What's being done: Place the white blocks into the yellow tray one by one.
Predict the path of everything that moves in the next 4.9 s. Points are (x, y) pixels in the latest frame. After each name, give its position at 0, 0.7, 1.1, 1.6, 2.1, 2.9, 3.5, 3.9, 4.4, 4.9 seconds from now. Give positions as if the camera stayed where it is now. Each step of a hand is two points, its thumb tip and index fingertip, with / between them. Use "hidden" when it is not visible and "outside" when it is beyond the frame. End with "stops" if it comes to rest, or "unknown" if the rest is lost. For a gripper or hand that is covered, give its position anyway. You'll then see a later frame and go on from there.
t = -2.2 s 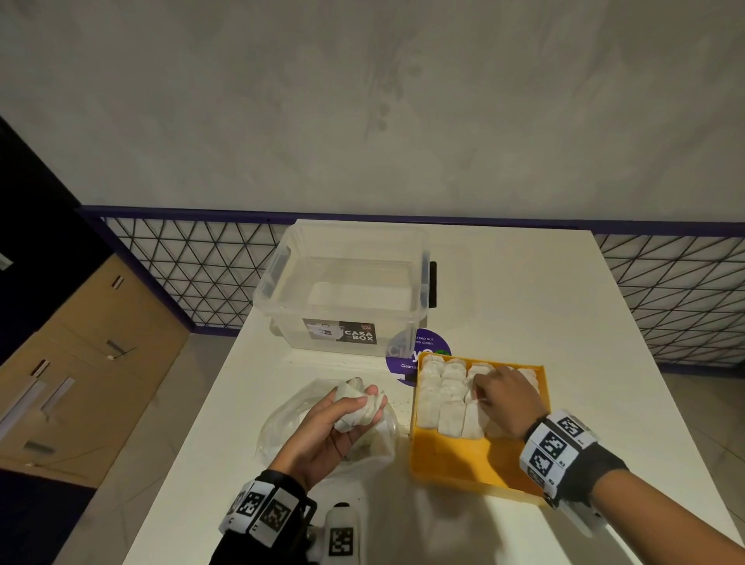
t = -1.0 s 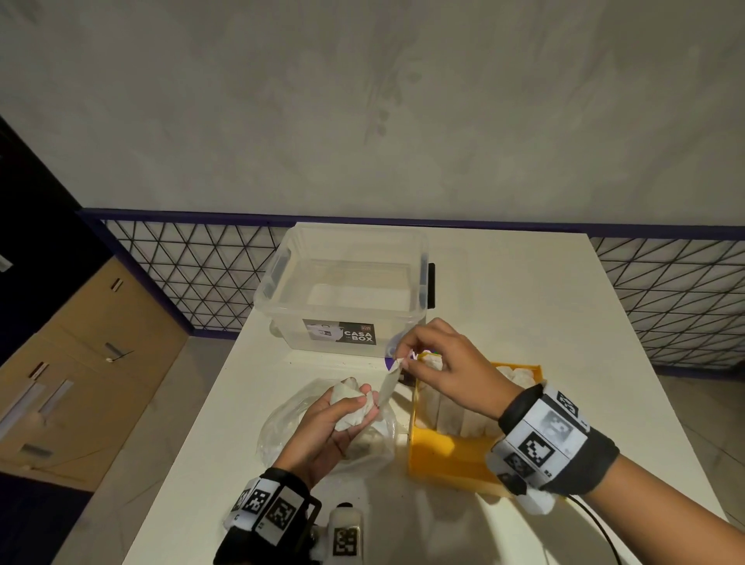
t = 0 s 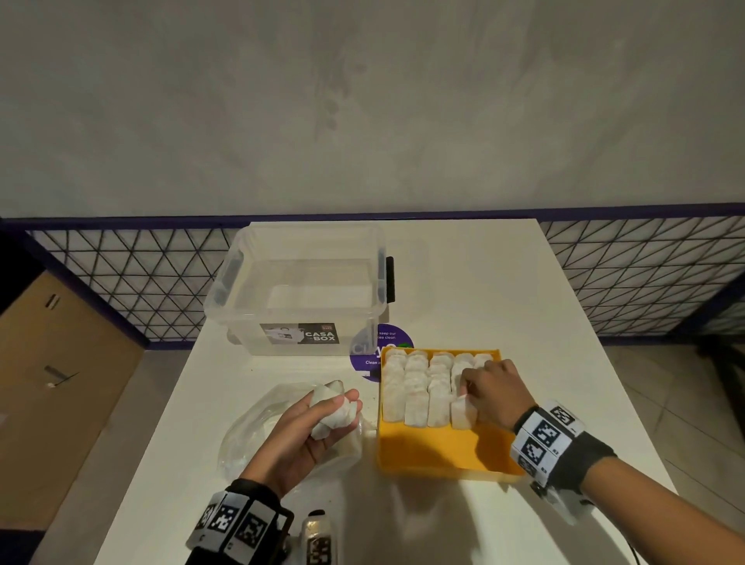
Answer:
bunch of white blocks: (333, 409) (337, 406) (324, 413) (318, 415) (324, 411) (333, 407) (335, 415) (325, 426) (328, 431) (334, 420)
white block: hidden hidden hidden (355, 366) (461, 384) (463, 413) hidden hidden hidden hidden
white block: hidden hidden hidden hidden hidden hidden (350, 404) (370, 374) (354, 390) (378, 370)
left hand: (344, 396)/(348, 382) (344, 394)/(352, 381) (330, 393)/(339, 387) (328, 403)/(333, 396) (333, 407)/(338, 387) (341, 405)/(344, 384) (345, 406)/(352, 391) (341, 406)/(345, 390) (350, 401)/(364, 392) (345, 412)/(351, 393)
right hand: (469, 382)/(458, 383) (366, 407)/(347, 384) (336, 407)/(335, 400) (355, 359)/(353, 352) (466, 363)/(456, 359) (509, 417)/(494, 393) (353, 397)/(346, 391) (381, 360)/(376, 357) (363, 375)/(356, 373) (386, 355)/(382, 353)

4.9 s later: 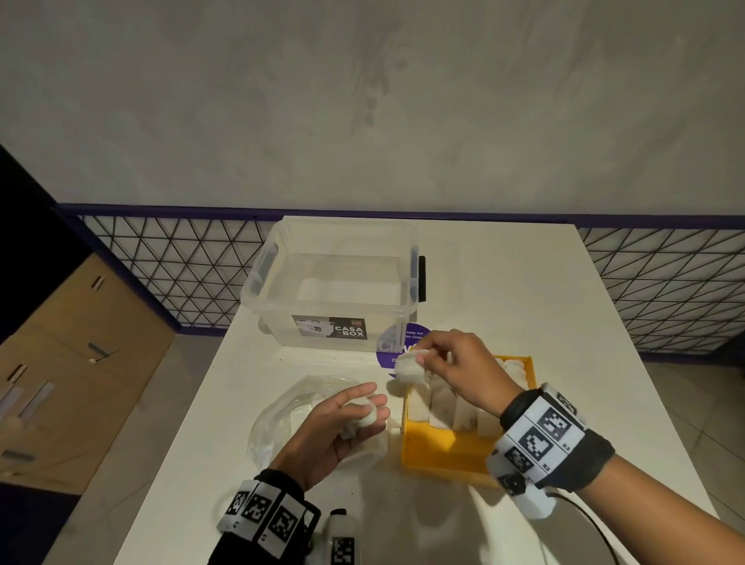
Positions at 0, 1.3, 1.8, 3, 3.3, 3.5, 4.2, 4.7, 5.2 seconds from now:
white block: (411, 368) (517, 418) stops
white block: hidden (355, 410) (365, 387) (358, 401) (371, 384) (428, 370) (443, 412) (442, 411) hidden
left hand: (374, 408)/(380, 389) (355, 401)/(362, 366) (360, 391)/(367, 385) (339, 394)/(348, 388) (348, 390)/(348, 367) (395, 404)/(394, 392) (410, 420)/(399, 423) (407, 420)/(403, 432) (327, 436)/(316, 421)
right hand: (418, 354)/(413, 351) (364, 397)/(369, 387) (368, 373)/(365, 367) (346, 385)/(342, 384) (368, 366)/(360, 365) (434, 349)/(428, 348) (449, 384)/(444, 384) (438, 379)/(434, 374) (350, 431)/(349, 417)

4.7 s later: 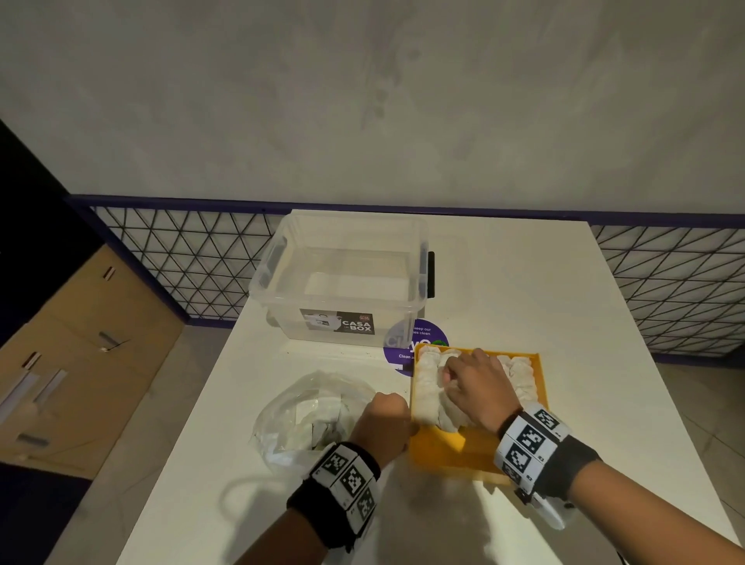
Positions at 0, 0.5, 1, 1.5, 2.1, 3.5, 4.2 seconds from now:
clear plastic bag: (314, 422) (318, 418) (311, 416) (308, 418) (316, 417) (330, 424) (322, 412)
large bunch of white blocks: hidden hidden hidden hidden (338, 413) (307, 391) (320, 397)
left hand: (414, 416)/(409, 427) (334, 430)/(323, 415) (359, 434)/(347, 417) (365, 423)/(356, 400) (334, 430)/(338, 419) (312, 385)/(320, 360) (325, 381)/(339, 367)
right hand: (446, 376)/(442, 370) (357, 426)/(355, 411) (369, 428)/(343, 403) (355, 413)/(341, 383) (372, 414)/(351, 370) (361, 419)/(348, 401) (341, 367)/(337, 364)

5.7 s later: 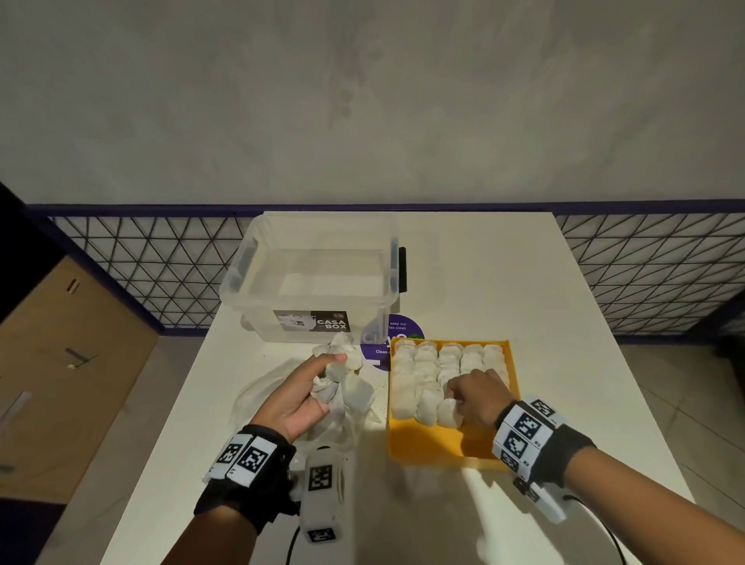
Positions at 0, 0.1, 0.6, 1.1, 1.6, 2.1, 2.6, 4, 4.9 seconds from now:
large bunch of white blocks: (341, 379) (342, 377) (345, 370) (325, 376) (310, 380) (324, 383) (328, 387) (318, 389) (325, 388)
white block: (359, 394) (359, 392) (363, 384) (356, 384) (376, 367) (468, 388) (474, 414) hidden (473, 411)
white block: hidden hidden hidden hidden hidden hidden hidden (340, 357) (445, 368)
left hand: (350, 361)/(356, 345) (355, 362)/(357, 343) (350, 351)/(355, 341) (334, 352)/(346, 350) (321, 360)/(316, 352) (336, 363)/(332, 353) (341, 372)/(339, 356) (325, 372)/(329, 358) (339, 371)/(340, 354)
right hand: (460, 401)/(449, 402) (458, 395)/(449, 398) (392, 356)/(392, 350) (345, 371)/(351, 365) (376, 355)/(362, 348) (475, 388)/(456, 372) (483, 408)/(470, 406) (343, 346)/(337, 342) (453, 351)/(446, 347)

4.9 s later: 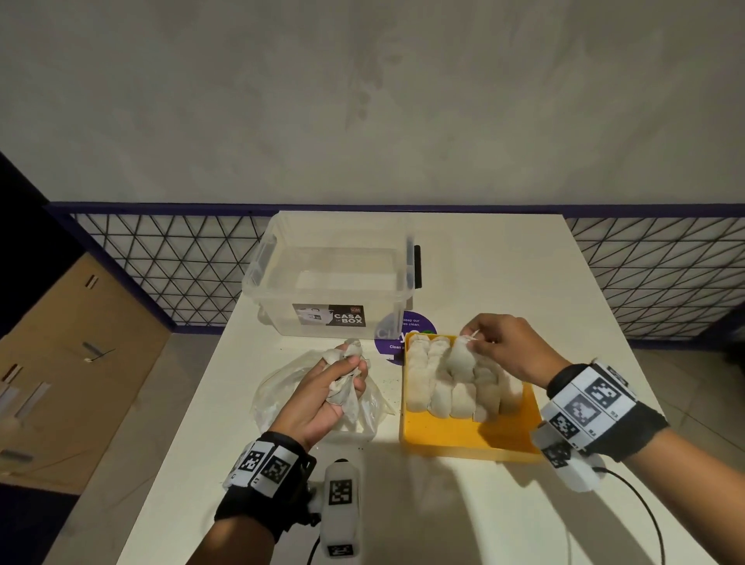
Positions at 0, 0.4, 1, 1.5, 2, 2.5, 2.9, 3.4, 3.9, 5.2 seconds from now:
large bunch of white blocks: (346, 375) (354, 374) (359, 376) (365, 377) (360, 381) (355, 378) (351, 377) (331, 379) (309, 380) (329, 380)
white block: (461, 359) (508, 398) (510, 401) hidden hidden hidden hidden hidden hidden hidden
white block: hidden hidden hidden hidden (381, 351) (392, 349) (394, 349) (417, 350) (444, 374) (419, 401)
left hand: (360, 359)/(360, 343) (369, 358)/(368, 336) (374, 357)/(379, 345) (382, 364)/(386, 343) (371, 356)/(382, 344) (369, 357)/(370, 339) (367, 359)/(368, 343) (344, 355)/(349, 341) (327, 353)/(326, 339) (336, 353)/(352, 345)
right hand: (469, 343)/(462, 340) (512, 380)/(504, 383) (504, 378)/(500, 371) (432, 343)/(414, 325) (382, 344)/(377, 343) (400, 337)/(395, 332) (406, 337)/(399, 331) (424, 329)/(417, 330) (446, 356)/(440, 358) (417, 376)/(409, 372)

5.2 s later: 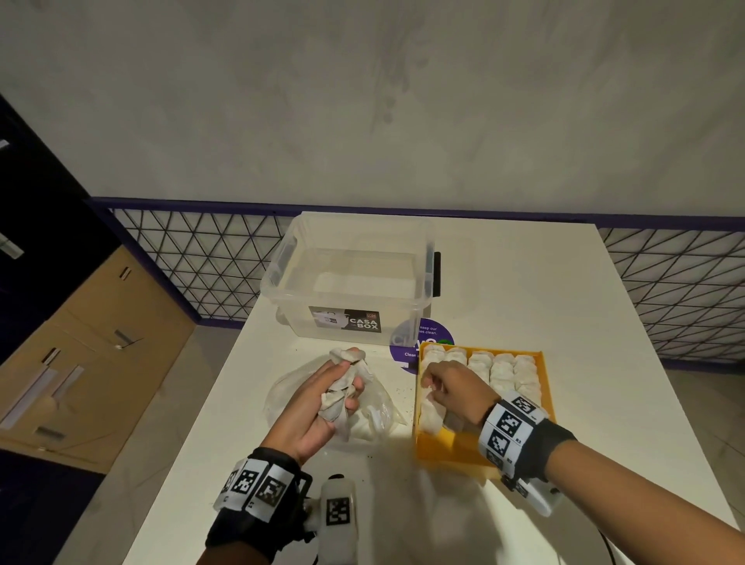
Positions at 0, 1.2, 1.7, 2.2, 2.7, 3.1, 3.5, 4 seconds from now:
large bunch of white blocks: (340, 388) (365, 402) (366, 400) (355, 409) (352, 411) (351, 414) (361, 407) (355, 407)
white block: hidden (385, 347) (384, 343) (408, 335) (459, 424) (452, 420) stops
left hand: (348, 361)/(365, 353) (380, 372)/(393, 363) (377, 365)/(385, 363) (369, 376)/(382, 367) (366, 377)/(380, 368) (368, 387)/(382, 369) (377, 375)/(391, 362) (369, 374)/(383, 362)
right hand: (431, 388)/(423, 383) (391, 330)/(387, 334) (391, 327)/(388, 322) (422, 322)/(425, 323) (457, 408)/(451, 405) (453, 393)/(444, 390) (408, 367)/(409, 368) (398, 356)/(391, 349)

